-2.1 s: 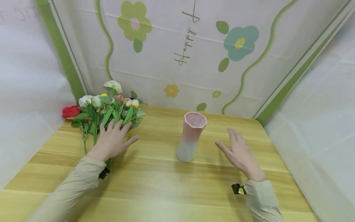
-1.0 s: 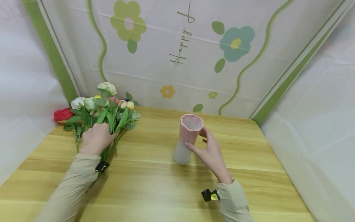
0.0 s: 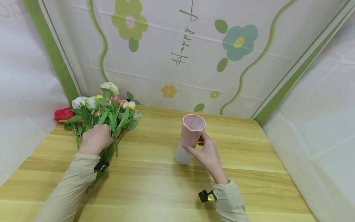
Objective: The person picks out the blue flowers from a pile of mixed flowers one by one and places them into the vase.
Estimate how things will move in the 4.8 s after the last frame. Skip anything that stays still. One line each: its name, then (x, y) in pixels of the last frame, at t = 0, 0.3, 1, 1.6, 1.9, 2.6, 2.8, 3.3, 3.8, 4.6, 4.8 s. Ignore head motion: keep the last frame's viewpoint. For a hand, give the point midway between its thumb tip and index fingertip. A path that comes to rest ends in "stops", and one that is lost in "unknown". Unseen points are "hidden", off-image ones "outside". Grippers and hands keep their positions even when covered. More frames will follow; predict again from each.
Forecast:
pale yellow tulip: (122, 123) (122, 121) (154, 130) (167, 144) (168, 146) stops
cream white rose: (110, 112) (110, 112) (110, 112) (110, 112) (110, 112) (110, 112) (110, 112) (114, 115) (113, 114) (115, 109) (120, 110)
left hand: (106, 140) (109, 137) (149, 144) (162, 154) (164, 158) (121, 130) (113, 131) (112, 134) (109, 130) (112, 128) (117, 129)

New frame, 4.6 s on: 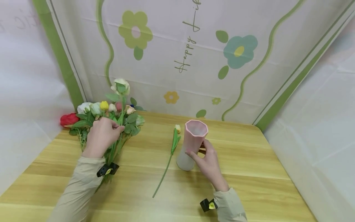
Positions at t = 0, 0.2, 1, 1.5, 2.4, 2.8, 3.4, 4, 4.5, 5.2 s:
cream white rose: (123, 114) (127, 115) (153, 126) (161, 139) (167, 149) stops
left hand: (118, 132) (122, 134) (145, 145) (155, 156) (159, 169) (159, 170) (160, 168) (158, 161) (145, 151) (109, 145)

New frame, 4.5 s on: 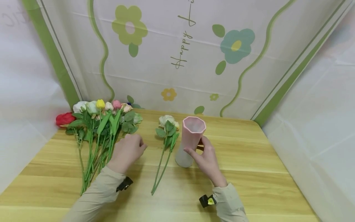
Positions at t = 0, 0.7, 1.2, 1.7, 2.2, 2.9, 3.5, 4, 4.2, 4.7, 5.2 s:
pink tulip: (113, 131) (113, 131) (113, 131) (114, 132) (116, 132) (119, 126) (136, 129) (153, 142) (157, 143) (160, 144) (167, 145)
left hand: (142, 149) (106, 145) (111, 147) (112, 145) (110, 145) (109, 141) (127, 145) (145, 156) (146, 159) (150, 159) (161, 156)

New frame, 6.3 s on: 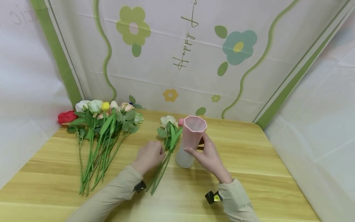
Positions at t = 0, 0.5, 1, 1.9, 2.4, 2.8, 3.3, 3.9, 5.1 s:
pale blush tulip: (112, 133) (112, 133) (112, 133) (112, 133) (112, 133) (115, 130) (114, 129) (111, 127) (114, 125)
left hand: (159, 157) (132, 143) (88, 139) (105, 148) (104, 148) (103, 146) (102, 145) (99, 142) (105, 139)

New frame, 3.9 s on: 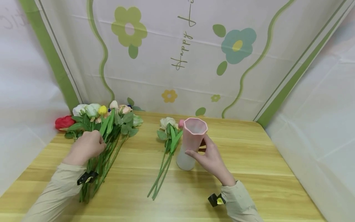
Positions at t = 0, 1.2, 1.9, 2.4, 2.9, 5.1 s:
pale blush tulip: (108, 134) (112, 131) (122, 133) (143, 138) (160, 142) (165, 151)
left hand: (98, 147) (104, 144) (112, 146) (134, 152) (150, 152) unknown

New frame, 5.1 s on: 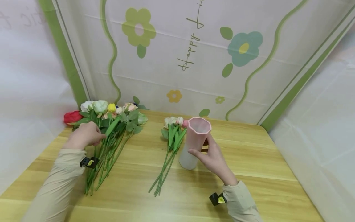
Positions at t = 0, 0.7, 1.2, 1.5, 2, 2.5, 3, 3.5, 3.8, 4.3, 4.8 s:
bright yellow tulip: (105, 136) (105, 136) (106, 135) (104, 133) (104, 131) (109, 129) (117, 127) (130, 133) (138, 137) (153, 144) (165, 152)

